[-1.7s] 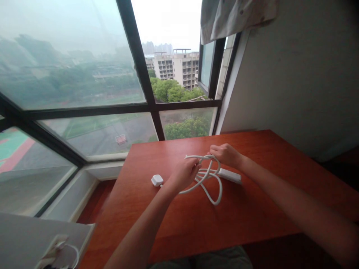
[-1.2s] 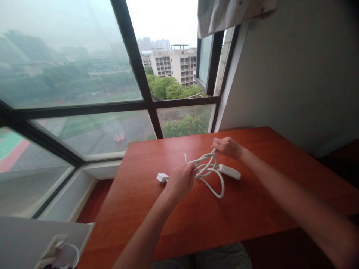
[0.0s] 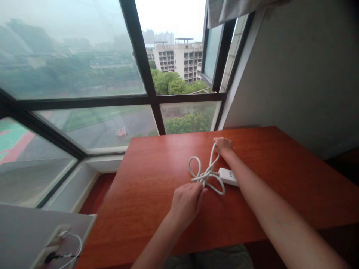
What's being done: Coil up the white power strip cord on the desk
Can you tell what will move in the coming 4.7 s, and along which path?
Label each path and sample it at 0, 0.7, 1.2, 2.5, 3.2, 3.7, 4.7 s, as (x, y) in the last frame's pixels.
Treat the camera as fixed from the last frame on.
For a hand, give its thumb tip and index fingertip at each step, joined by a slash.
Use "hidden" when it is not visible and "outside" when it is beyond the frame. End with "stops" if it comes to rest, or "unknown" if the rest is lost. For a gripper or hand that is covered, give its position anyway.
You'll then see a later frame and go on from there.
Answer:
white power strip with cord: (211, 175) (215, 173) (208, 174) (200, 169) (196, 167) (192, 162) (192, 165)
left hand: (204, 191)/(201, 196) (190, 179)/(192, 182) (197, 187)/(188, 163) (174, 166)/(181, 165) (192, 190)/(201, 170) (214, 179)/(207, 171) (189, 175)/(189, 168)
right hand: (216, 143)/(215, 144) (220, 148)/(218, 145) (203, 145)/(201, 146) (214, 147)/(210, 145) (218, 156)/(213, 152) (224, 162)/(219, 156) (219, 182)/(215, 178)

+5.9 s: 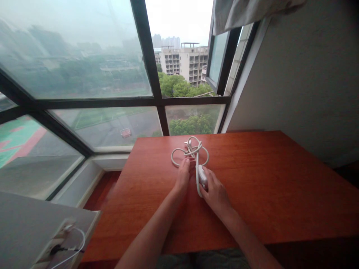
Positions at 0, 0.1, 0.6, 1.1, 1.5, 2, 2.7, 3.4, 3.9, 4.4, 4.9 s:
white power strip with cord: (196, 163) (197, 163) (200, 172) (201, 164) (199, 161) (200, 160) (187, 163) (187, 162) (185, 159) (183, 163) (182, 163)
left hand: (194, 163)/(198, 161) (205, 175)/(200, 161) (175, 155)/(174, 156) (185, 158)/(184, 151) (183, 161)/(183, 150) (181, 162)/(179, 150) (176, 157)/(175, 157) (179, 155)/(184, 149) (180, 159)/(178, 148) (174, 160)/(175, 151) (176, 161)/(172, 150)
right hand: (201, 184)/(202, 168) (204, 178)/(203, 165) (224, 178)/(215, 173) (220, 157)/(221, 155) (218, 153)/(215, 154) unknown

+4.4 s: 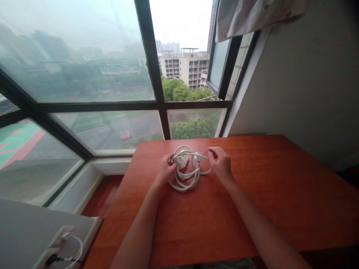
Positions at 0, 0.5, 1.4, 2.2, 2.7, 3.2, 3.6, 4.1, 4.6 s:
white power strip with cord: (186, 167) (185, 167) (185, 168) (188, 172) (196, 168) (185, 165) (186, 163) (185, 163) (165, 155)
left hand: (176, 164)/(177, 155) (179, 165)/(174, 154) (180, 166)/(175, 159) (178, 164)/(182, 160) (191, 164)/(189, 162) (180, 163)/(179, 162) (182, 162)/(182, 161) (181, 167)/(184, 164) (153, 158)/(149, 152)
right hand: (210, 153)/(206, 150) (208, 160)/(206, 156) (206, 162)/(206, 164) (209, 159)/(207, 163) (212, 156)/(210, 160) (192, 181)/(196, 159) (196, 170)/(199, 161) (194, 168)/(194, 162) (200, 168)/(197, 158)

